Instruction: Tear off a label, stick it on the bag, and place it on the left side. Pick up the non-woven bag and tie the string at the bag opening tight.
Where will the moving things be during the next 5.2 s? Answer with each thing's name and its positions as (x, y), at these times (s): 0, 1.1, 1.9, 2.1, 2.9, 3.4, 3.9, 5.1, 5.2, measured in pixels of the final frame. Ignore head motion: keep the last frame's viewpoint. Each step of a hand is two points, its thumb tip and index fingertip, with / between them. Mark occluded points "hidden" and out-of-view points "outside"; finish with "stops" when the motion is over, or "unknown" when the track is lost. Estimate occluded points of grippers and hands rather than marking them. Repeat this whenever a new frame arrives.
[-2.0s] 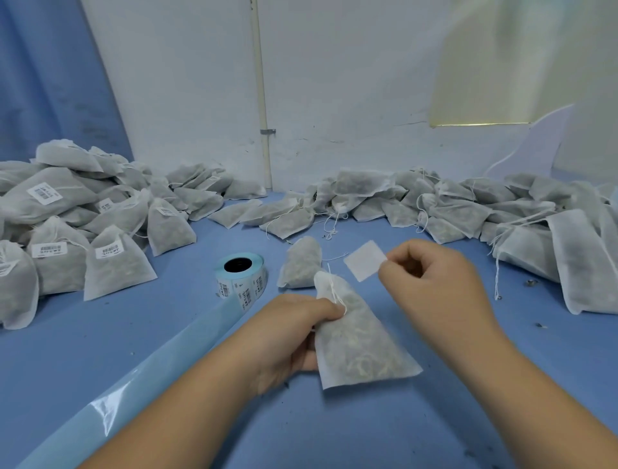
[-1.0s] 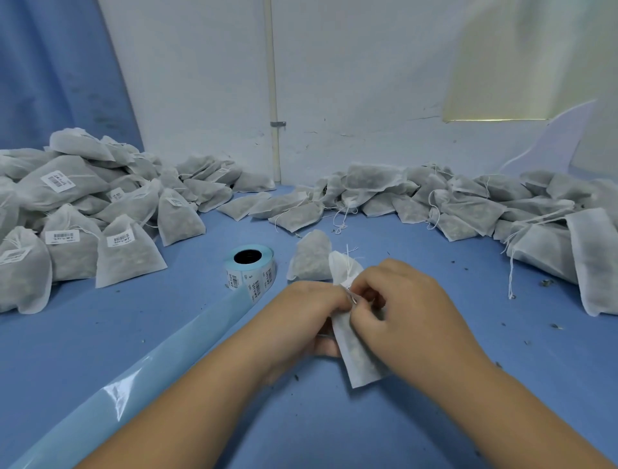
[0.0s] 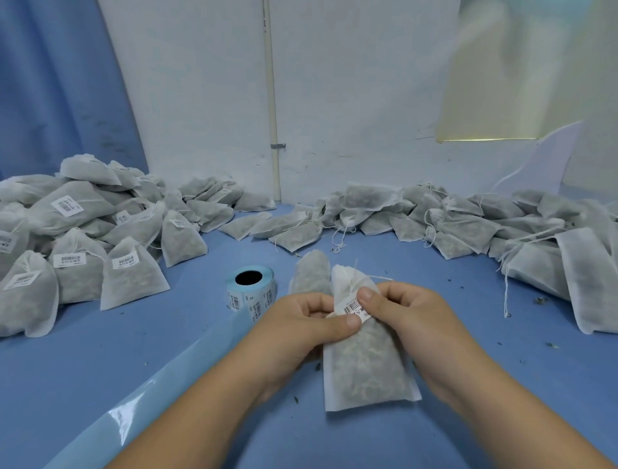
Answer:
white non-woven drawstring bag: (365, 350) (296, 327) (174, 248) (145, 172) hidden hidden hidden hidden hidden
white barcode label: (356, 310) (302, 285) (164, 232) hidden hidden hidden hidden hidden hidden
white non-woven drawstring bag: (590, 280) (590, 280) (590, 280) (590, 280) (590, 280) (590, 280) (590, 255) (435, 281) (427, 285)
left hand: (358, 323)/(356, 319) (306, 284)/(300, 293) (139, 264)/(153, 266) (120, 263)/(137, 260) (232, 271)/(251, 268) (390, 284)/(404, 283) (438, 302)/(460, 297) (428, 246)/(434, 257) (441, 259)/(440, 267)
right hand: (355, 294)/(352, 311) (296, 318)/(288, 310) (175, 251)/(180, 259) (156, 186)/(159, 188) (289, 265)/(268, 260) (445, 286)/(435, 280) (602, 268)/(579, 259) (446, 299)/(424, 282) (429, 299)/(419, 291)

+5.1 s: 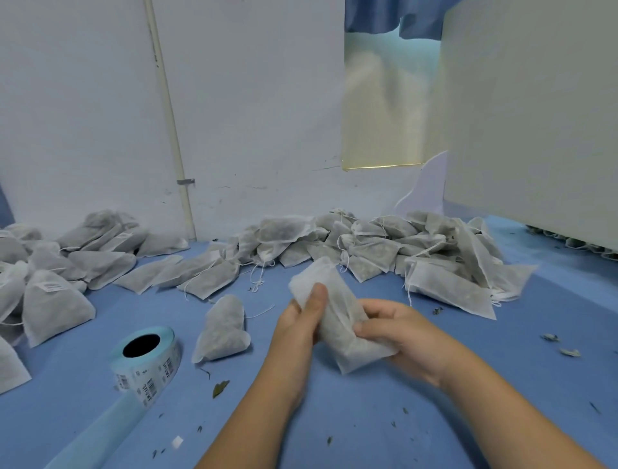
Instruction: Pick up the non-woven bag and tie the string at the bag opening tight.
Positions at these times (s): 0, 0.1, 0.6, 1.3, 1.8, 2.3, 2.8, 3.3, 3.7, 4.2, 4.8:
white non-woven drawstring bag: (340, 317) (333, 322) (327, 295) (335, 308) (346, 321) (371, 331) (383, 354) (397, 380) (351, 366) (308, 389) (331, 423)
left hand: (327, 285)/(340, 289) (343, 294)/(345, 300) (360, 308)/(324, 289) (360, 338)/(322, 299) (312, 335)/(324, 308) (373, 366)/(347, 286) (413, 279)/(424, 321) (383, 253)/(388, 281) (353, 258)/(371, 258) (351, 286)/(363, 315) (368, 299)/(361, 321)
right hand: (353, 333)/(332, 317) (339, 335)/(329, 328) (338, 294)/(331, 280) (356, 326)/(348, 334) (339, 312)/(386, 320) (391, 281)/(427, 304) (435, 251)/(449, 286) (409, 276)/(412, 290) (352, 297)/(364, 304) (363, 292)/(367, 298) (356, 295)/(351, 298)

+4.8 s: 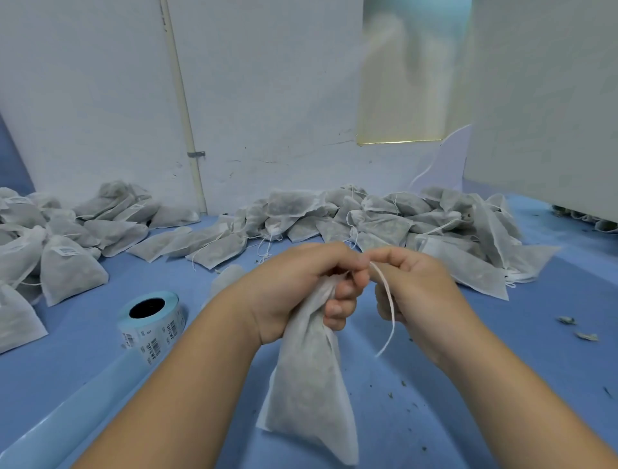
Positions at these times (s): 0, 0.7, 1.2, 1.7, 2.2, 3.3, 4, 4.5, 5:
white non-woven drawstring bag: (309, 377) (306, 382) (295, 379) (287, 380) (280, 385) (274, 358) stops
left hand: (368, 267)/(358, 288) (349, 273)/(342, 289) (333, 268)/(327, 286) (340, 287)/(333, 307) (344, 293)/(341, 316) (351, 278)/(346, 295) (347, 264)/(340, 290) (346, 266)/(337, 294) (342, 274)/(329, 296)
right hand: (358, 265)/(353, 267) (360, 271)/(355, 265) (338, 284)/(340, 291) (340, 295)/(342, 304) (344, 305)/(339, 312) (355, 296)/(353, 298) (345, 284)/(332, 281) (344, 280)/(342, 264) (340, 288)/(337, 300)

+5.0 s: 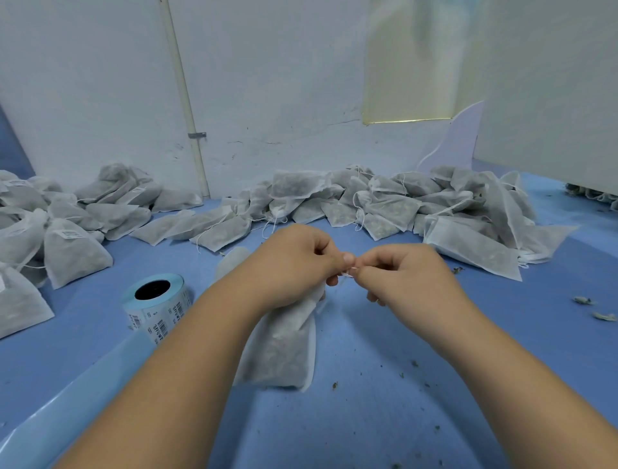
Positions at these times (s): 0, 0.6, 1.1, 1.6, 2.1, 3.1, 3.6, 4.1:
white non-woven drawstring bag: (283, 340) (286, 337) (296, 343) (301, 343) (301, 344) (286, 324) (283, 325) (280, 319)
left hand: (352, 254)/(338, 276) (355, 247)/(345, 273) (357, 245)/(342, 277) (354, 240)/(342, 272) (360, 244)/(348, 276) (349, 245)/(344, 258) (349, 253)/(345, 263) (348, 256)/(335, 268)
right hand: (350, 268)/(347, 280) (351, 267)/(352, 283) (348, 268)/(354, 270) (352, 267)/(354, 277) (352, 256)/(359, 275) (385, 238)/(393, 239) (380, 234)/(393, 238) (388, 238)/(405, 244)

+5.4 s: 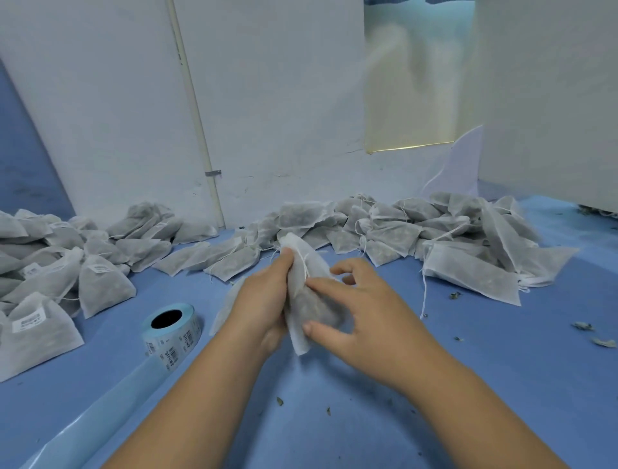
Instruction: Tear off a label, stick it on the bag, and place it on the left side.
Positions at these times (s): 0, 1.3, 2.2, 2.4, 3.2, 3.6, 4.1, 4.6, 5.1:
white non-woven drawstring bag: (309, 292) (95, 351) (112, 365) (121, 365) (144, 363) (143, 371) (127, 360) (205, 384) (208, 389)
left hand: (291, 249)/(308, 265) (94, 330)/(126, 333) (114, 345)/(142, 351) (120, 345)/(146, 347) (135, 339)/(152, 342) (135, 349)/(146, 356) (114, 343)/(128, 345) (183, 355)/(201, 369) (194, 354)/(195, 371)
right hand: (303, 328)/(299, 282) (183, 396)/(175, 351) (165, 357)/(159, 361) (161, 359)/(156, 365) (173, 359)/(167, 373) (181, 355)/(178, 364) (228, 336)/(224, 344) (219, 344)/(220, 355) (233, 335)/(233, 346)

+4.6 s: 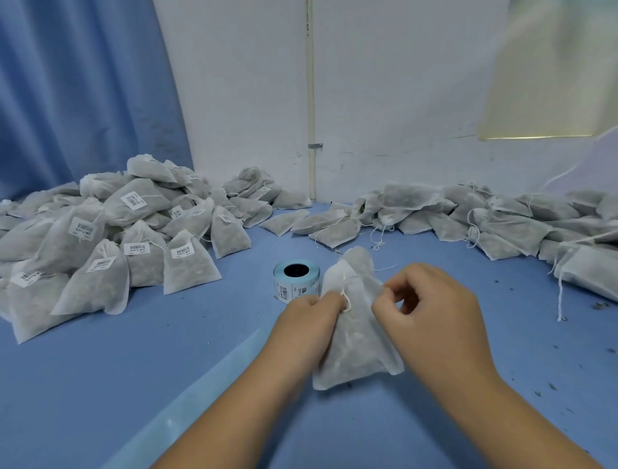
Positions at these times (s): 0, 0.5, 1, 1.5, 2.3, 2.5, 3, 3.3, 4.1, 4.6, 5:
white non-woven drawstring bag: (355, 331) (359, 336) (357, 339) (382, 360) (362, 330) (359, 332) (360, 333) (359, 330) (360, 334) (359, 339) (366, 341)
white barcode label: (375, 288) (379, 290) (394, 294) (377, 282) (376, 290) (368, 299) hidden hidden (368, 307) (361, 311) (366, 300)
left hand: (345, 301)/(344, 318) (351, 302)/(343, 318) (346, 306)/(344, 326) (374, 317)/(368, 332) (349, 302)/(336, 315) (357, 309)/(336, 316) (361, 309)/(340, 316) (350, 303)/(345, 313) (354, 283)/(355, 303) (355, 275)/(361, 306) (378, 298)/(374, 299)
right hand: (384, 297)/(388, 306) (393, 292)/(396, 302) (396, 293)/(401, 294) (388, 281)/(384, 285) (385, 297)/(393, 307) (372, 304)/(377, 312) (367, 317)/(353, 317) (379, 333)/(338, 311) (353, 309)/(361, 311) (356, 288)/(346, 313) (369, 284)/(352, 303)

